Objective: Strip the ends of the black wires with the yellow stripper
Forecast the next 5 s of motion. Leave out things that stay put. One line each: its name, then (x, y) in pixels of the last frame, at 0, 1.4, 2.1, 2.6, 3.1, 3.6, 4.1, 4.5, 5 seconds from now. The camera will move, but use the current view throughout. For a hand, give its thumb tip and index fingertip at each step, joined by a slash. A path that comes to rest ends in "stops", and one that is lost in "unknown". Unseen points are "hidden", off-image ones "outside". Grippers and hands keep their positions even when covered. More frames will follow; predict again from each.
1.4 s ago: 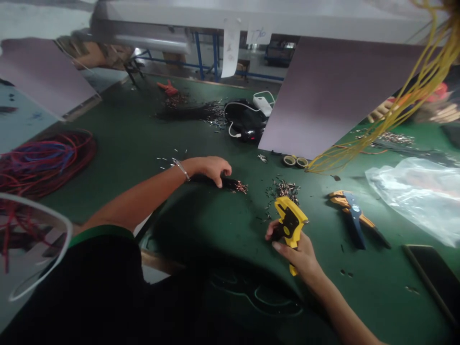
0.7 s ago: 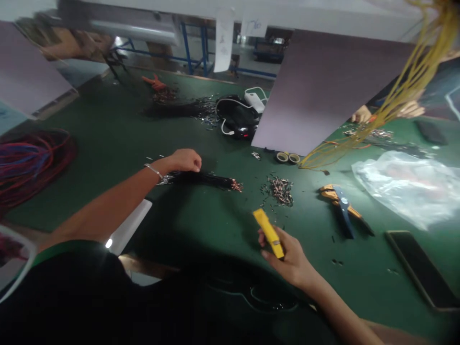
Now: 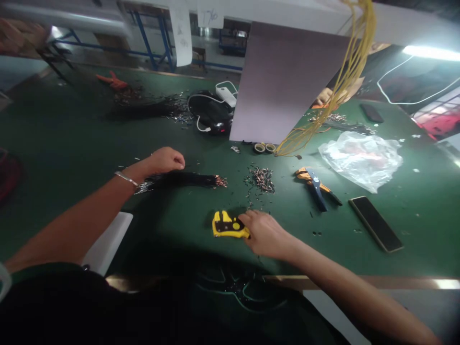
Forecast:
yellow wire stripper: (231, 226) (267, 207) (253, 212) (259, 200) (284, 175) (282, 178) (272, 189) (271, 192) (270, 192)
single black wire: hidden hidden hidden hidden (248, 183) (255, 194) (249, 189) (250, 191) (256, 193)
left hand: (183, 167)/(183, 167) (220, 207)/(221, 210) (240, 178)/(240, 179) (241, 173)/(241, 175) (246, 184)/(248, 185) (254, 198)/(254, 200) (249, 189)/(248, 192) (247, 191)/(249, 192) (253, 196)/(257, 197)
right hand: (250, 234)/(245, 228) (276, 215)/(271, 204) (265, 219)/(260, 207) (268, 211)/(261, 197) (269, 190)/(270, 178) (268, 192)/(270, 183) (261, 203)/(262, 195) (258, 213)/(254, 194) (260, 214)/(253, 195)

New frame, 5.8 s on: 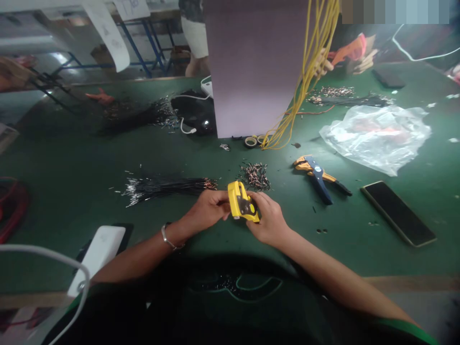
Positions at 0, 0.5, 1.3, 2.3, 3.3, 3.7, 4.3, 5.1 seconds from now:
yellow wire stripper: (243, 204) (241, 205) (244, 205) (249, 199) (256, 187) (271, 188) (259, 208) (261, 211)
single black wire: hidden hidden hidden (238, 199) (240, 192) (233, 186) (229, 190) (229, 195)
left hand: (230, 208)/(234, 214) (239, 211)/(235, 216) (229, 209)/(233, 217) (236, 205)/(235, 215) (237, 194)/(241, 195) (228, 189)/(232, 190) (225, 193)/(228, 194) (223, 196)/(228, 197)
right hand: (251, 218)/(243, 196) (249, 218)/(243, 197) (251, 217)/(247, 209) (252, 212)/(252, 209) (255, 205)/(253, 203) (263, 207)/(258, 198) (261, 237)/(246, 222) (262, 241)/(248, 228)

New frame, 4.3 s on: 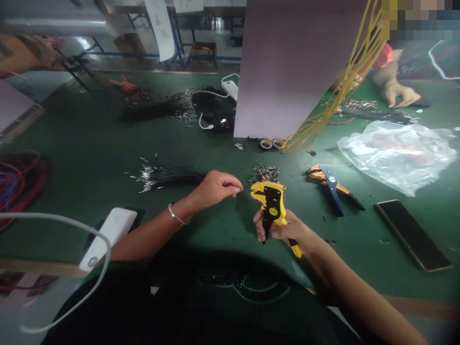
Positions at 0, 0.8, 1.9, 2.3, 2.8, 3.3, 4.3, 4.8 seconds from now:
yellow wire stripper: (272, 209) (275, 212) (274, 216) (268, 217) (284, 207) (274, 211) (270, 214) (267, 213)
right hand: (272, 237)/(258, 221) (273, 242)/(259, 227) (266, 240)/(265, 237) (262, 238)/(260, 232) (271, 230)/(268, 223) (270, 239)/(262, 228) (262, 237)/(261, 234) (260, 236)/(260, 233)

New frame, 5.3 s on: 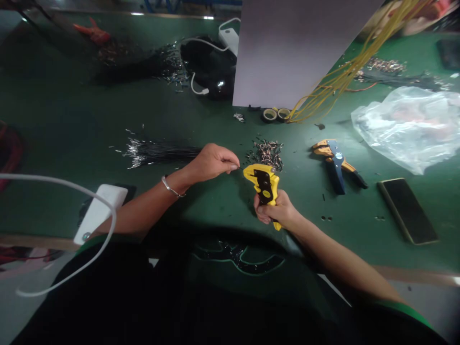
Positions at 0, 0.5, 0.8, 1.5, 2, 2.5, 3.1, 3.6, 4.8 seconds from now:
yellow wire stripper: (265, 188) (284, 179) (285, 183) (285, 177) (284, 166) (268, 176) (262, 180) (265, 186) (266, 190)
left hand: (238, 167)/(240, 171) (236, 164)/(238, 170) (235, 163)/(237, 168) (235, 164)/(238, 167) (241, 169)/(245, 175) (234, 162)/(240, 167) (231, 160)/(240, 160) (235, 167)/(240, 169) (236, 170)/(242, 171)
right hand: (259, 212)/(260, 208) (272, 205)/(270, 198) (271, 207)/(267, 198) (272, 202)/(263, 184) (268, 190)/(262, 175) (254, 200)/(250, 180) (254, 211)/(244, 180) (261, 217)/(244, 190) (257, 216)/(259, 211)

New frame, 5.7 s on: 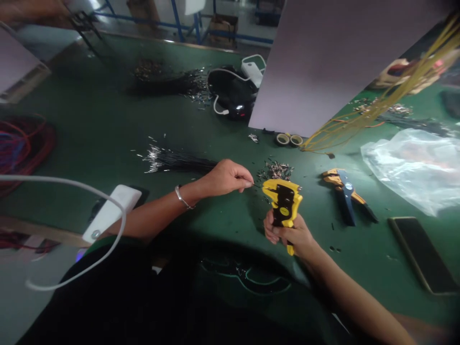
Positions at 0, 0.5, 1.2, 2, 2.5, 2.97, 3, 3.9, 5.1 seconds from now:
yellow wire stripper: (284, 206) (288, 202) (295, 185) (302, 180) (272, 188) (276, 187) (276, 187) (262, 189) (262, 191)
single black wire: (254, 184) (252, 179) (257, 194) (249, 173) (251, 172) (247, 177) (247, 177) (252, 190) hidden
left hand: (248, 184)/(251, 187) (246, 180)/(250, 184) (252, 193)/(254, 199) (244, 176)/(246, 182) (246, 175)/(250, 177) (246, 178)/(247, 178) (246, 179)/(247, 180) (250, 195)/(254, 202) (248, 198)/(252, 206)
right hand: (270, 231)/(270, 223) (275, 229)/(271, 217) (272, 204)/(275, 198) (281, 196)/(284, 186) (258, 208)/(259, 195) (262, 210)/(260, 193) (262, 211)/(260, 193) (264, 208)/(264, 190) (265, 208)/(265, 201)

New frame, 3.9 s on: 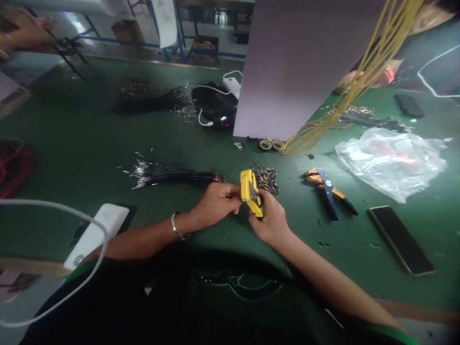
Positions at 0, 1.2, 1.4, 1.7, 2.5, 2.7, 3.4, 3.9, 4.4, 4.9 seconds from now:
yellow wire stripper: (251, 195) (251, 196) (251, 196) (252, 197) (267, 187) (276, 191) (274, 210) (275, 211) (274, 212) (273, 217)
single black wire: (240, 196) hidden hidden hidden (247, 189) (242, 180) (243, 190) (243, 194) stops
left hand: (239, 202)/(243, 208) (237, 204)/(241, 212) (238, 204)/(241, 213) (240, 203)/(242, 213) (241, 190)/(245, 194) (235, 182)/(239, 186) (238, 190)/(242, 194) (238, 194)/(243, 197) stops
right hand: (254, 213)/(253, 195) (255, 213)/(255, 206) (255, 213)/(256, 209) (256, 210)/(258, 211) (256, 200)/(260, 201) (264, 212)/(262, 203) (271, 239)/(260, 224) (272, 242)/(263, 232) (270, 242)/(265, 236) (264, 244)/(267, 241)

